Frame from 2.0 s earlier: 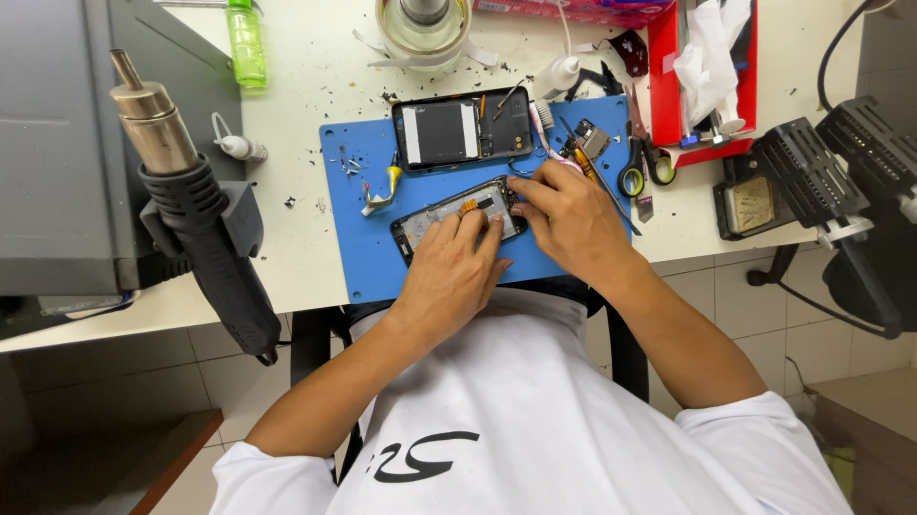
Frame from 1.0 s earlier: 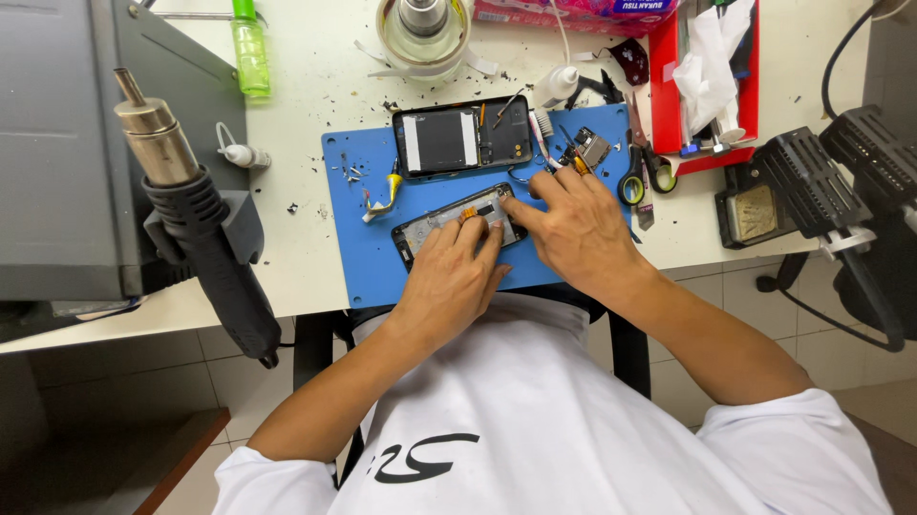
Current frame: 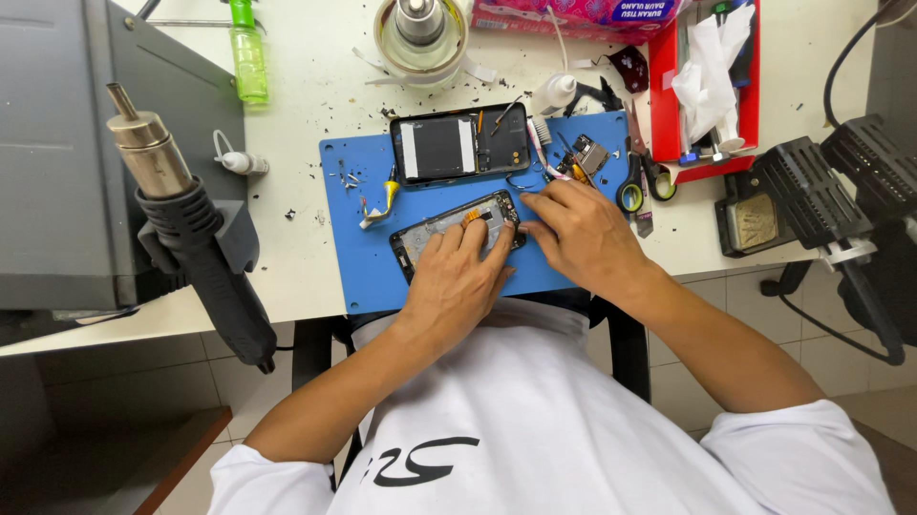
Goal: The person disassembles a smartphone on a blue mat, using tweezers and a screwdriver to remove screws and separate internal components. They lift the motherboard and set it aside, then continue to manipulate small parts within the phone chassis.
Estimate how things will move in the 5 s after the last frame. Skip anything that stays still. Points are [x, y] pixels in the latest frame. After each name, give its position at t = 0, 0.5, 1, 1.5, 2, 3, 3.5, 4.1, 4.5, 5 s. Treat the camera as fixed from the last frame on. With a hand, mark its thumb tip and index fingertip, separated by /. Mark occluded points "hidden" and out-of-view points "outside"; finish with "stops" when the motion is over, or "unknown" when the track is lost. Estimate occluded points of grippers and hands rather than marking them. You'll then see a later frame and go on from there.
left hand: [509, 265]/[511, 226] [506, 257]/[503, 223] [498, 244]/[503, 211] [497, 242]/[504, 218] [494, 244]/[504, 218] [496, 241]/[505, 215] [494, 240]/[512, 210] [492, 237]/[507, 212] [486, 248]/[504, 224] [480, 248]/[501, 224]
right hand: [526, 222]/[520, 202] [520, 230]/[512, 217] [525, 228]/[513, 224] [526, 228]/[525, 216] [518, 227]/[523, 216] [522, 219]/[522, 218] [531, 232]/[521, 217] [538, 238]/[515, 223] stops

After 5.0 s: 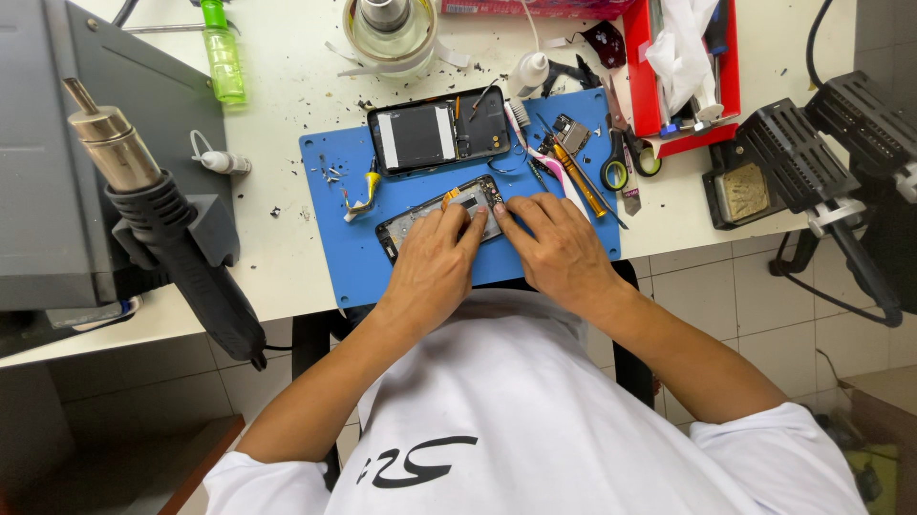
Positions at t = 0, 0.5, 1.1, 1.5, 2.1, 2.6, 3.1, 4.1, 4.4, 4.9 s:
left hand: [465, 239]/[484, 213] [467, 237]/[488, 210] [476, 232]/[488, 209] [477, 245]/[494, 218] [478, 248]/[497, 218] [478, 249]/[497, 219] [478, 245]/[493, 219] [480, 251]/[496, 222] [480, 253]/[497, 220] [490, 251]/[490, 226]

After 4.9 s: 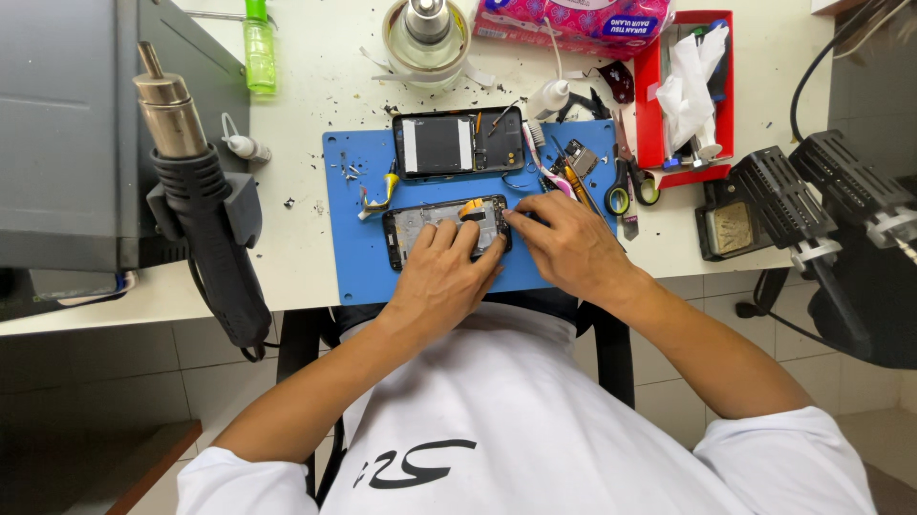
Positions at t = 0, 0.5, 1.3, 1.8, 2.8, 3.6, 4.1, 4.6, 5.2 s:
left hand: [498, 260]/[501, 236] [509, 263]/[499, 243] [489, 248]/[494, 246] [488, 249]/[494, 245] [493, 252]/[494, 246] [493, 253]/[493, 246] [495, 251]/[495, 241] [486, 262]/[490, 246] [494, 272]/[498, 264]
right hand: [521, 226]/[507, 220] [525, 228]/[501, 221] [527, 232]/[502, 228] [525, 227]/[498, 225] [528, 227]/[500, 228] [530, 230]/[500, 230] [525, 230]/[499, 227] [504, 227]/[493, 209] [506, 226]/[497, 198]

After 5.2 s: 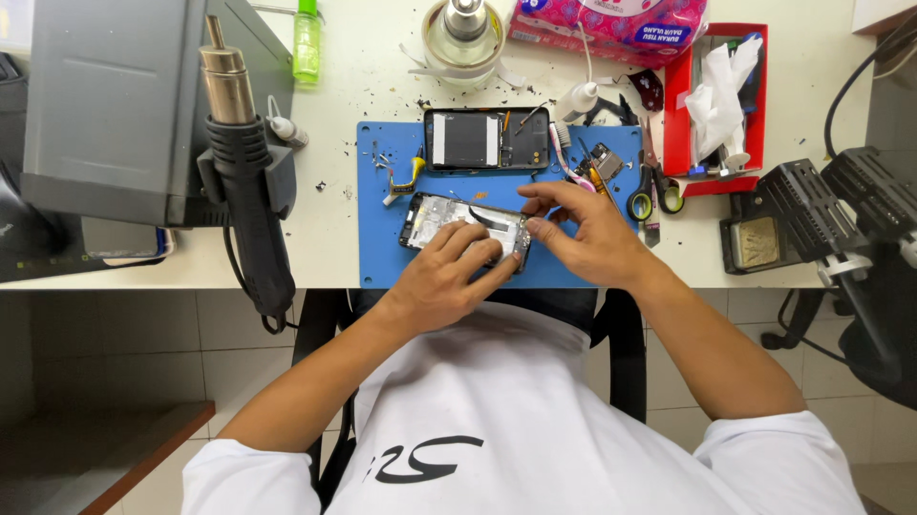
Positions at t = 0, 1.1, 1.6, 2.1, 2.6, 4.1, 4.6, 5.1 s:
phone chassis with silver metal midframe: [466, 232] [464, 241] [462, 242] [458, 248] [473, 247] [483, 235] stops
left hand: [511, 269]/[516, 262] [499, 261]/[504, 240] [500, 266]/[504, 245] [503, 268]/[508, 247] [514, 262]/[518, 241] [513, 280]/[510, 262] [511, 280]/[499, 270] [526, 272]/[526, 260]
right hand: [526, 227]/[520, 199] [507, 231]/[508, 227] [507, 231]/[507, 231] [511, 233]/[512, 237] [528, 228]/[522, 230] [547, 234]/[542, 216] [559, 228]/[559, 221] [552, 231]/[550, 231]

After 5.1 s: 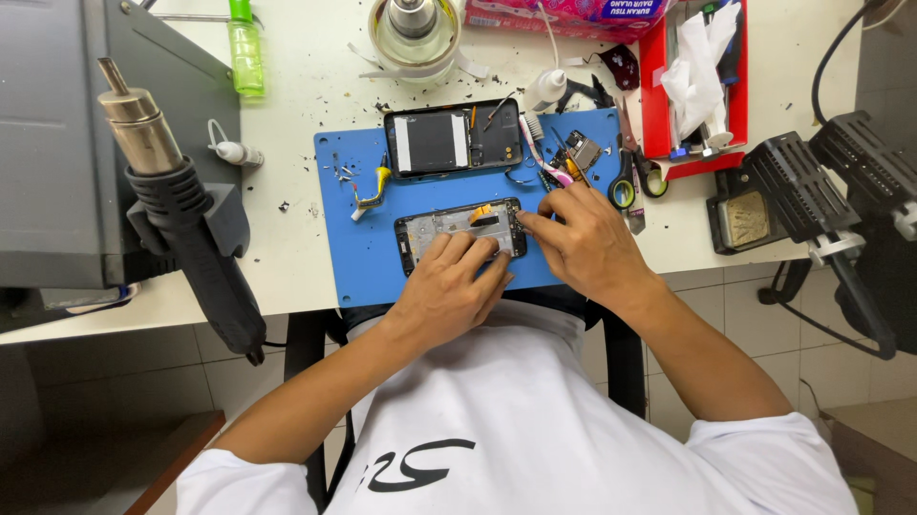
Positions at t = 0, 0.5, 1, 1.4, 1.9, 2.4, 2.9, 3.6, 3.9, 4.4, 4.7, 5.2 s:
left hand: [507, 271]/[505, 258] [497, 223]/[501, 202] [492, 208]/[494, 203] [493, 211]/[494, 202] [491, 209]/[502, 204] [482, 202]/[486, 207] [480, 204]/[484, 204] [478, 199]/[484, 201] [475, 200]/[485, 197] [477, 203]/[477, 190] stops
right hand: [531, 223]/[529, 223] [524, 223]/[522, 209] [516, 224]/[511, 210] [512, 225]/[509, 205] [504, 256]/[527, 220] [509, 251]/[527, 214] [510, 249]/[521, 210] [510, 248]/[519, 208] [508, 248]/[517, 208] [500, 206]/[503, 200] [499, 197]/[506, 203] [506, 194]/[507, 202]

